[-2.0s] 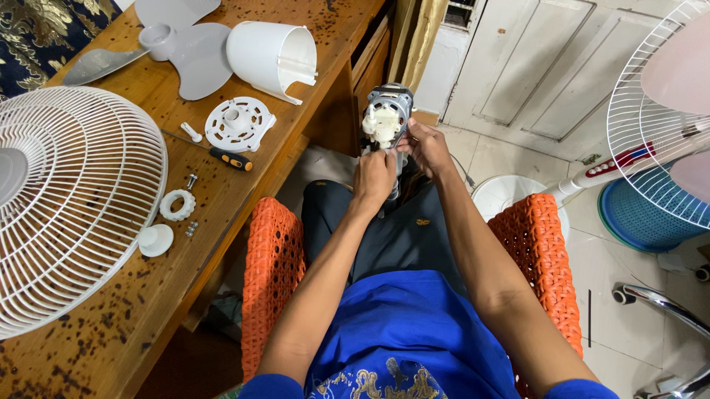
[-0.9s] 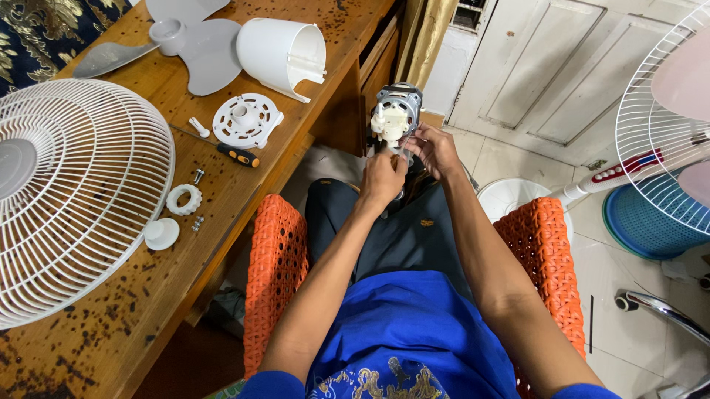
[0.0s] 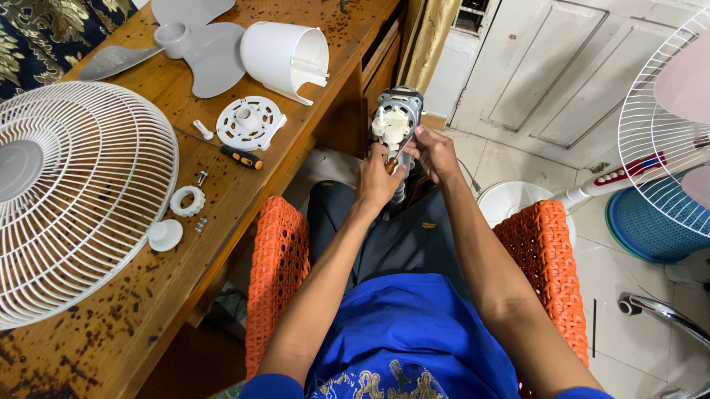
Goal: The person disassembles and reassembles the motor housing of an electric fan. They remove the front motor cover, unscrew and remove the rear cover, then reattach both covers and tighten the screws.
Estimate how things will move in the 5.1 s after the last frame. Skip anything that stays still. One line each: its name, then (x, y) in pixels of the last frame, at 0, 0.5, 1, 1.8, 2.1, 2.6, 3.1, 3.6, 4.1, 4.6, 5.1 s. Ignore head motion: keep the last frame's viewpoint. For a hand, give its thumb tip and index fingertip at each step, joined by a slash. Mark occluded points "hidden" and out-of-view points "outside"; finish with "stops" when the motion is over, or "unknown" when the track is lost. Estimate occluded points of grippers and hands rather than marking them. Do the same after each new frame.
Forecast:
amber-handled screwdriver: (396, 157) (394, 160) (393, 162) (394, 162) (394, 161) (367, 175) (367, 139) (391, 122) (363, 128) (292, 133) (188, 142)
left hand: (401, 163)/(386, 153) (397, 162)/(386, 159) (397, 165)/(387, 164) (395, 167)/(384, 160) (403, 168)/(386, 156) (367, 178)/(365, 182) (375, 147)/(369, 134) (393, 134)/(389, 113) (358, 148)/(359, 136) (301, 143)/(294, 139) (211, 144)/(213, 159)
right hand: (420, 125)/(407, 127) (421, 137)/(409, 133) (420, 136)/(414, 136) (420, 136)/(414, 139) (419, 134)/(413, 136) (416, 137)/(411, 136) (414, 140)/(411, 140) (413, 140)/(412, 139) (419, 129)/(412, 132) (417, 116)/(410, 133) (417, 118)/(408, 136)

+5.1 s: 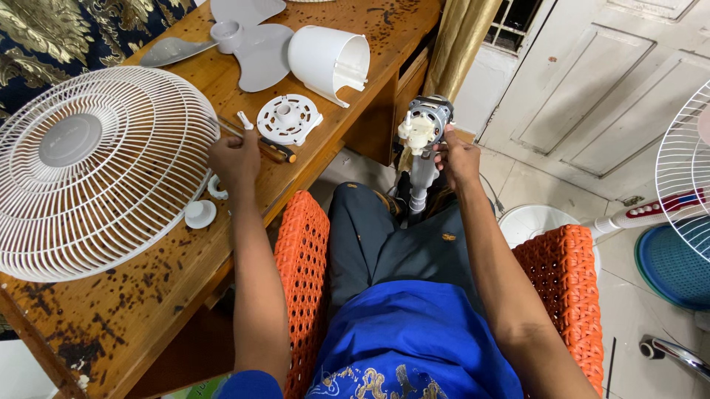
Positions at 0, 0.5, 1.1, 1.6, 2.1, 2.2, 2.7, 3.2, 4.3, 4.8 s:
amber-handled screwdriver: (230, 130) (252, 148) (253, 141) stops
left hand: (250, 133)/(251, 147) (260, 142)/(256, 157) (431, 175)/(429, 173) (442, 149)/(438, 148) (437, 145)/(436, 146) (437, 145)/(436, 147) (434, 147)/(433, 148) (437, 148)/(438, 150) (441, 148)/(440, 149) (433, 149)/(439, 154)
right hand: (449, 126)/(437, 143) (447, 127)/(436, 144) (448, 127)/(437, 144) (448, 134)/(440, 147) stops

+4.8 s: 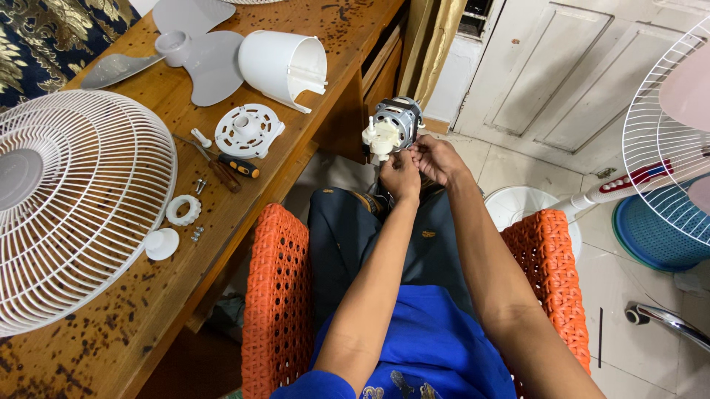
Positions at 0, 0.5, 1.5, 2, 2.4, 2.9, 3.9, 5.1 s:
left hand: (404, 148)/(411, 154) (404, 156)/(407, 161) (304, 190)/(303, 191) (302, 192)/(298, 193) (306, 191)/(303, 191) (314, 192)/(310, 194) stops
right hand: (419, 136)/(413, 144) (420, 141)/(416, 144) (327, 159)/(321, 153) (315, 186)/(310, 180) (322, 186)/(317, 179) (327, 182)/(322, 173) (331, 188)/(330, 180) (332, 193)/(329, 185)

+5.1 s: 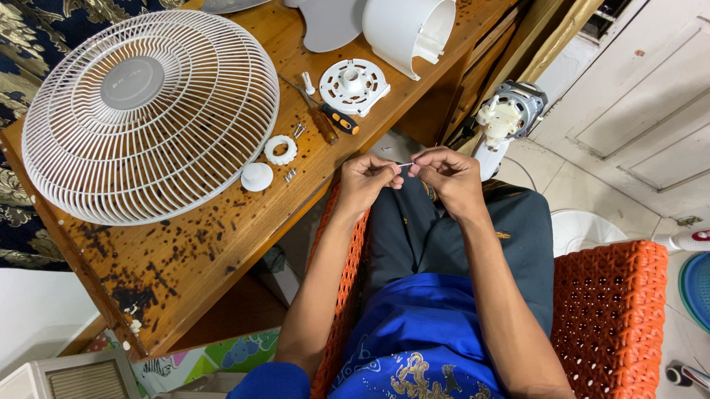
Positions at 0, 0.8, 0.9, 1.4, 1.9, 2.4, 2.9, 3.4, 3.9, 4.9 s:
small silver bolt: (404, 164) (405, 166) (406, 167) (405, 165) (402, 161) (400, 159) (387, 152) (320, 122) (300, 131) (297, 133)
left hand: (393, 167)/(394, 169) (395, 163)/(399, 168) (395, 163)/(400, 169) (396, 166)/(400, 164) (392, 163)/(394, 159) (391, 161)/(393, 159) (380, 156)/(382, 152) (284, 142)/(277, 130) (265, 139)/(262, 133) (321, 142)/(320, 135)
right hand: (419, 171)/(419, 162) (420, 173)/(419, 165) (419, 174)/(418, 167) (417, 168)/(416, 158) (421, 174)/(410, 161) (426, 181)/(412, 154) (393, 151)/(388, 151) (330, 122)/(327, 113) (307, 134)/(299, 120) (327, 142)/(338, 133)

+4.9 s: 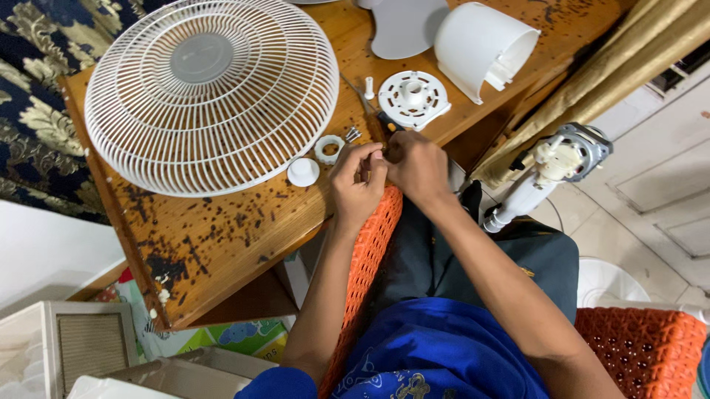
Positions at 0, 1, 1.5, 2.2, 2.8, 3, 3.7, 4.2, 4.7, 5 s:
metal fan motor on stand: (571, 154) (571, 154) (569, 158) (583, 155) (583, 160) (584, 160) (593, 155) (587, 151) (580, 148) (577, 148)
amber-handled screwdriver: (373, 122) (463, 138) (479, 161) (509, 198) (508, 190) (504, 192) (517, 197) (516, 196) (523, 202) (528, 205)
left hand: (377, 155)/(377, 148) (470, 176)/(474, 164) (490, 186)/(492, 176) (503, 209)/(505, 214) (508, 204)/(505, 204) (502, 203)/(500, 203) (516, 209)/(514, 208) (516, 207)/(515, 204) (521, 216)/(520, 212) (527, 223)/(525, 214)
right hand: (380, 154)/(392, 147) (484, 176)/(486, 177) (532, 171)/(582, 154) (572, 181)/(604, 137) (558, 179)/(606, 138) (571, 182)/(610, 149) (587, 184)/(611, 187) (565, 176)/(604, 168) (586, 181)/(589, 177) (601, 185)/(600, 180)

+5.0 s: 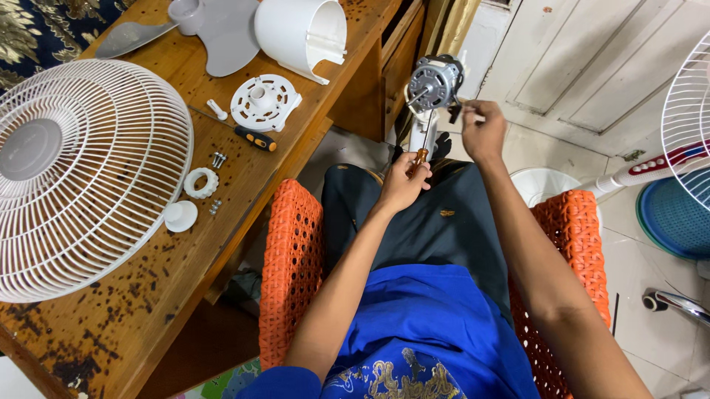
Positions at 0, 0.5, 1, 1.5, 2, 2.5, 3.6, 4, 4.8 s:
amber-handled screwdriver: (423, 150) (429, 150) (456, 130) (460, 122) (463, 118) (459, 121) stops
left hand: (425, 166)/(423, 158) (433, 166)/(430, 158) (444, 147)/(436, 143) (441, 97)/(427, 72) (447, 107)/(419, 75) (450, 109)/(418, 75) (448, 110)/(418, 77) stops
right hand: (469, 107)/(468, 103) (459, 121)/(466, 103) (450, 130)/(444, 135) (456, 129)/(454, 125) (461, 124)/(455, 121) (461, 125)/(459, 112) (465, 121)/(449, 121) (459, 120)/(446, 115) (457, 112)/(456, 125)

